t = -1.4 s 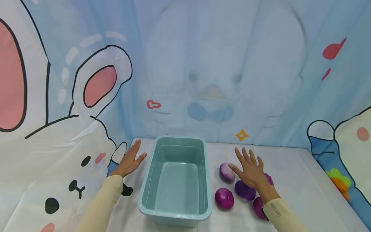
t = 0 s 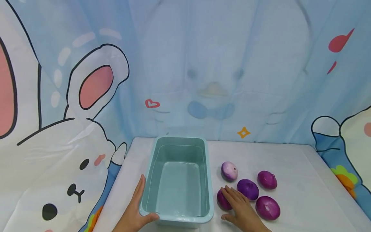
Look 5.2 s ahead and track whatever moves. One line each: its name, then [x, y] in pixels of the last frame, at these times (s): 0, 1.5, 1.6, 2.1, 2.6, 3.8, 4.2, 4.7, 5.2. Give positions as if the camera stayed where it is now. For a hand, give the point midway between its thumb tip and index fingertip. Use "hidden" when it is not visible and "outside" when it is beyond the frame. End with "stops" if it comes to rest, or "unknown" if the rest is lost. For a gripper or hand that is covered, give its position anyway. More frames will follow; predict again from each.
magenta onion: [224, 199] [230, 179] [230, 172] [213, 146] [199, 139] [196, 141] [195, 141] [169, 173] [169, 173]
right hand: [230, 200] [237, 175] [238, 170] [222, 146] [210, 138] [207, 140] [206, 140] [212, 141] [234, 154]

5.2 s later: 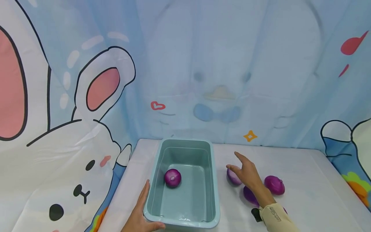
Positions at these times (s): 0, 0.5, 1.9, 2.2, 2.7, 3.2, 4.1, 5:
purple and white onion: [234, 176] [234, 176] [233, 173] [233, 169] [224, 145] [207, 140] [200, 147] [200, 148]
right hand: [240, 157] [241, 166] [241, 170] [242, 165] [235, 143] [220, 138] [213, 145] [213, 147]

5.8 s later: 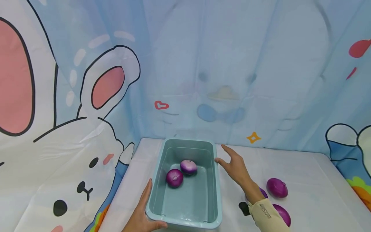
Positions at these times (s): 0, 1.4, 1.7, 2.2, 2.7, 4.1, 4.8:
dark purple and white onion: [261, 195] [261, 195] [256, 196] [256, 194] [256, 194] [239, 161] [224, 144]
right hand: [228, 152] [255, 186] [256, 190] [260, 191] [262, 192] [246, 160] [233, 144]

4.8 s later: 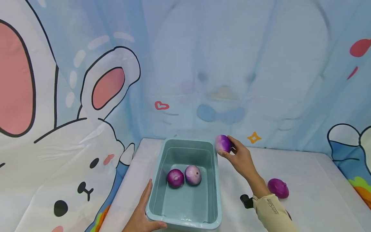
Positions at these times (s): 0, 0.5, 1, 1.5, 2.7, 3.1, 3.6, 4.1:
dark purple and white onion: [223, 144] [218, 143] [213, 140] [209, 140] [207, 145] [206, 146] [201, 165] [201, 165]
right hand: [233, 144] [228, 142] [223, 140] [219, 139] [217, 144] [217, 144] [218, 145] [249, 158]

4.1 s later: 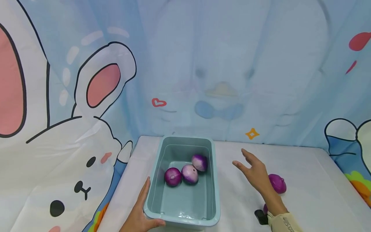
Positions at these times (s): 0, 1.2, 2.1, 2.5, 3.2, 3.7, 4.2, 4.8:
magenta onion: [268, 210] [273, 211] [277, 210] [277, 210] [257, 182] [234, 154] [219, 146] [209, 142]
right hand: [247, 154] [274, 196] [281, 204] [282, 205] [265, 176] [244, 150] [231, 142] [221, 139]

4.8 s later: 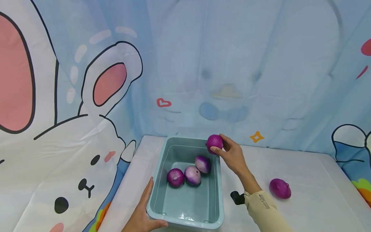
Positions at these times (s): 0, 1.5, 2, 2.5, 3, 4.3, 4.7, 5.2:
magenta onion: [214, 144] [208, 145] [207, 146] [181, 170] stops
right hand: [226, 141] [217, 142] [216, 143] unknown

